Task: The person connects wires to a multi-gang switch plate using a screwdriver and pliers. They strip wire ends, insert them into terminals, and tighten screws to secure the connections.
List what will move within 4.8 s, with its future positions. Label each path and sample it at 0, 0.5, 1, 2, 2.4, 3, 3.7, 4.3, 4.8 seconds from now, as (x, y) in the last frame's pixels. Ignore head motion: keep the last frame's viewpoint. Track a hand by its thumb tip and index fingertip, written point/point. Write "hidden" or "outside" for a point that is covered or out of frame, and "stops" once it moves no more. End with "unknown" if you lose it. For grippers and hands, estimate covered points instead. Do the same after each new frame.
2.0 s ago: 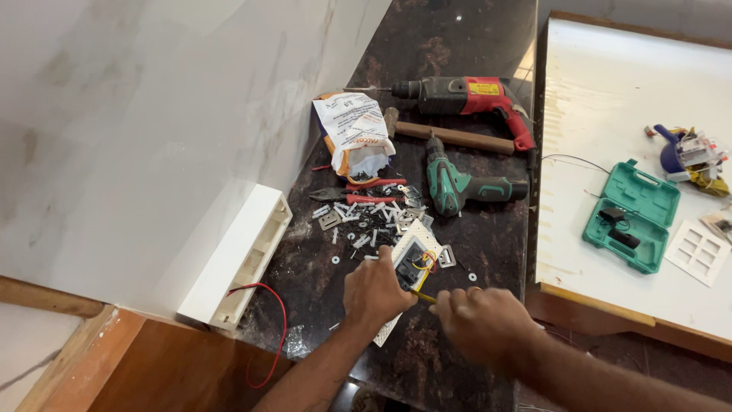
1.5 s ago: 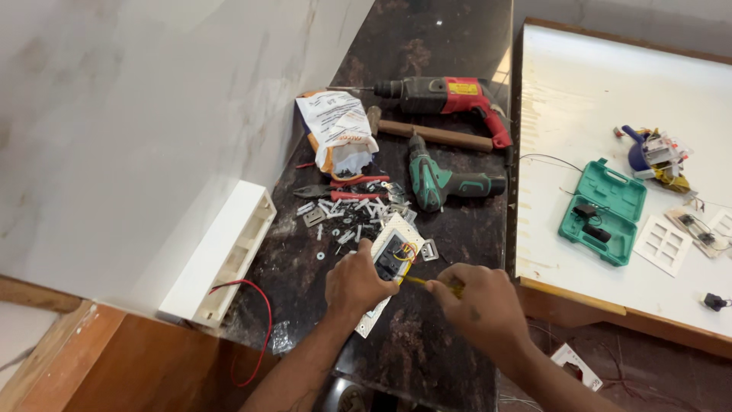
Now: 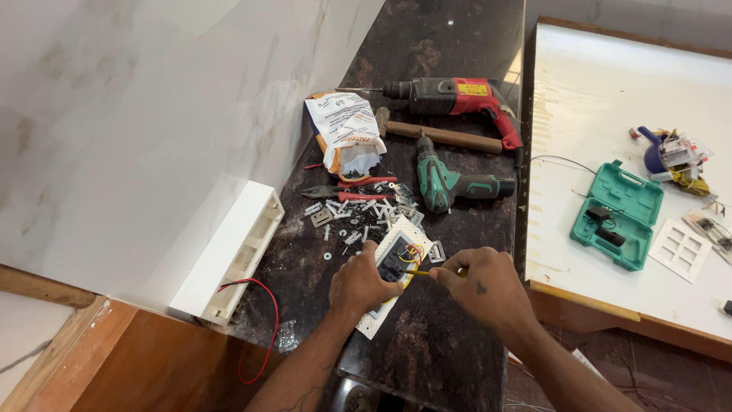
white multi-gang switch plate with wires: (395, 270) (395, 269) (392, 269) (393, 269) (389, 270) (385, 286) (386, 288) (381, 293) (383, 296)
yellow screwdriver: (436, 274) (426, 274) (420, 269) (433, 269) (433, 243) (425, 264) (417, 274) (397, 288) (386, 309)
left hand: (399, 289)/(375, 257) (397, 288)/(374, 253) (397, 288)/(374, 252) (398, 289)/(375, 255) (398, 290)/(377, 256) (403, 288)/(373, 257) (395, 287)/(387, 284) (396, 317)/(374, 278) (390, 324)/(375, 288)
right hand: (434, 273)/(446, 274) (425, 285)/(425, 277) (425, 272)/(424, 274) (445, 280)/(445, 275) (420, 256)/(421, 245) (409, 273)/(411, 273) (403, 287)/(404, 286) (402, 296)/(405, 293) (402, 311)/(400, 298)

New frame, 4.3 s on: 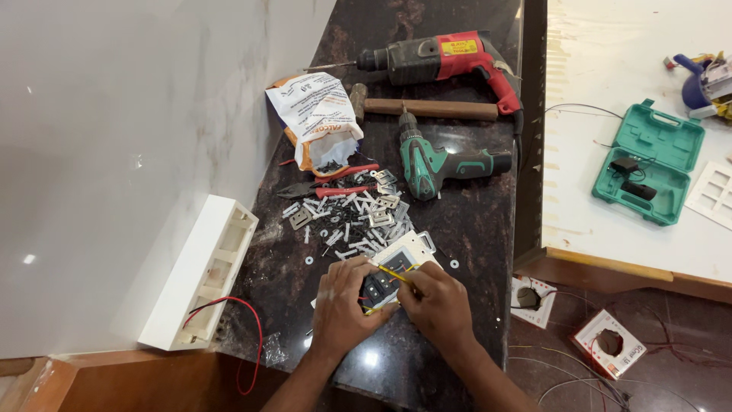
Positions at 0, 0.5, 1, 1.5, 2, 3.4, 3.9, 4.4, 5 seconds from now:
white multi-gang switch plate with wires: (381, 283) (382, 285) (382, 289) (380, 288) (381, 288) (397, 272) (396, 264) stops
yellow screwdriver: (397, 276) (386, 299) (386, 317) (381, 319) (386, 315) (441, 261) (419, 259) (413, 257) (420, 259)
left hand: (398, 306)/(372, 267) (392, 314)/(373, 278) (392, 318)/(373, 280) (387, 317)/(370, 283) (388, 317)/(369, 284) (411, 301)/(386, 256) (415, 284)/(391, 245) (422, 284)/(390, 245) (414, 286)/(391, 244)
right hand: (402, 284)/(406, 280) (403, 299)/(400, 286) (405, 307)/(401, 289) (398, 307)/(399, 290) (395, 310)/(396, 292) (434, 280)/(435, 253) (413, 266)/(417, 256) stops

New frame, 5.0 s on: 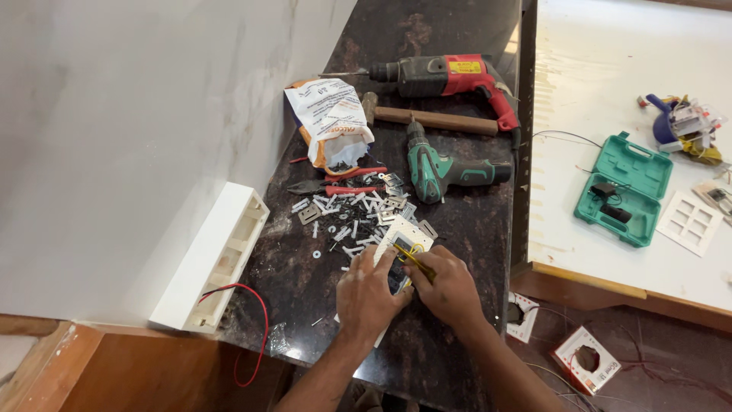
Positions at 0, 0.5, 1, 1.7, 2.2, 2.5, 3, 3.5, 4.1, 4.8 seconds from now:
yellow screwdriver: (417, 263) (407, 263) (446, 275) (440, 283) (439, 278) (425, 282) (440, 277) (429, 260) (422, 260) (429, 265)
right hand: (407, 267)/(413, 261) (406, 270)/(415, 265) (443, 289)/(442, 267) (444, 294)/(445, 276) (448, 288)/(445, 276) (442, 293)/(438, 284) (447, 286)/(443, 273) (430, 267)/(442, 257) (426, 267)/(447, 262) (425, 273)/(442, 259)

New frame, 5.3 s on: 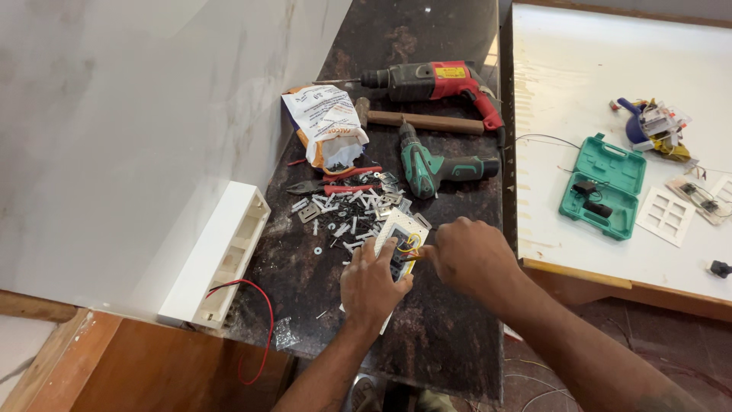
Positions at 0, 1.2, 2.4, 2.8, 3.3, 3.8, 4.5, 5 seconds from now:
right hand: (425, 258)/(452, 265) (420, 254)/(424, 245) (426, 265)/(442, 258) (436, 268)/(444, 263) (426, 262)/(441, 261) (437, 271)/(443, 271) (431, 254)/(434, 248) (431, 248)/(437, 249)

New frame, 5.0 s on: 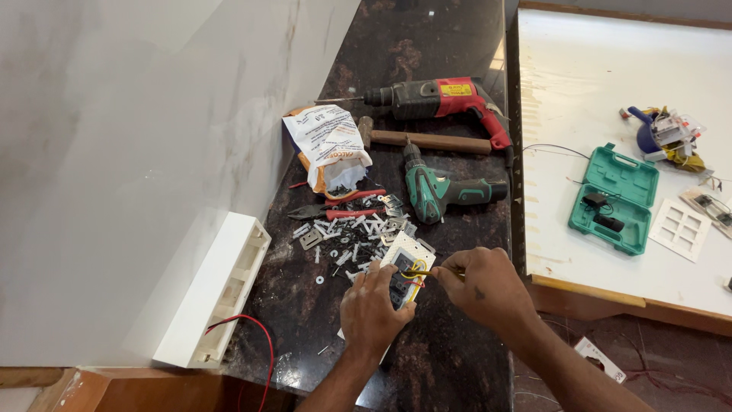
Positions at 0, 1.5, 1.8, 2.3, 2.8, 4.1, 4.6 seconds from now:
yellow screwdriver: (432, 272) (415, 262) (419, 261) (419, 261) (419, 262) (407, 269) (433, 277)
right hand: (437, 272)/(443, 272) (420, 257)/(430, 256) (424, 259)/(425, 259) (421, 257)/(423, 256) (424, 262)/(428, 261) (410, 284)/(420, 286) (416, 296)/(425, 277)

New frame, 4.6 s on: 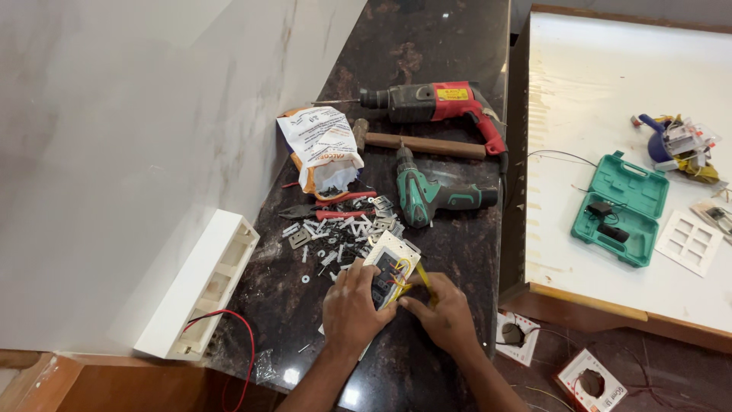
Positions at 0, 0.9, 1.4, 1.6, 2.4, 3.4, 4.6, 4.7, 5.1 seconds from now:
white multi-gang switch plate with wires: (380, 283) (387, 300) (381, 297) (378, 298) (391, 296) (403, 296) (400, 292) (401, 292) (398, 298)
yellow screwdriver: (426, 280) (450, 278) (447, 257) (444, 247) (508, 234) hidden (462, 287) (479, 283) (470, 289)
left hand: (395, 303)/(375, 271) (430, 310)/(433, 315) (416, 287)/(426, 297) (412, 274)/(413, 292) (411, 286)/(414, 292) (390, 334)/(374, 290) (367, 296)/(367, 281) (365, 296)/(366, 280) (397, 291)/(374, 252)
right hand: (407, 299)/(417, 280) (425, 289)/(420, 288) (427, 260)/(424, 268) (423, 248)/(423, 258) (477, 213)/(470, 232) (410, 313)/(410, 312) (429, 298)/(437, 288) (439, 289)/(459, 276) (470, 300)/(471, 280)

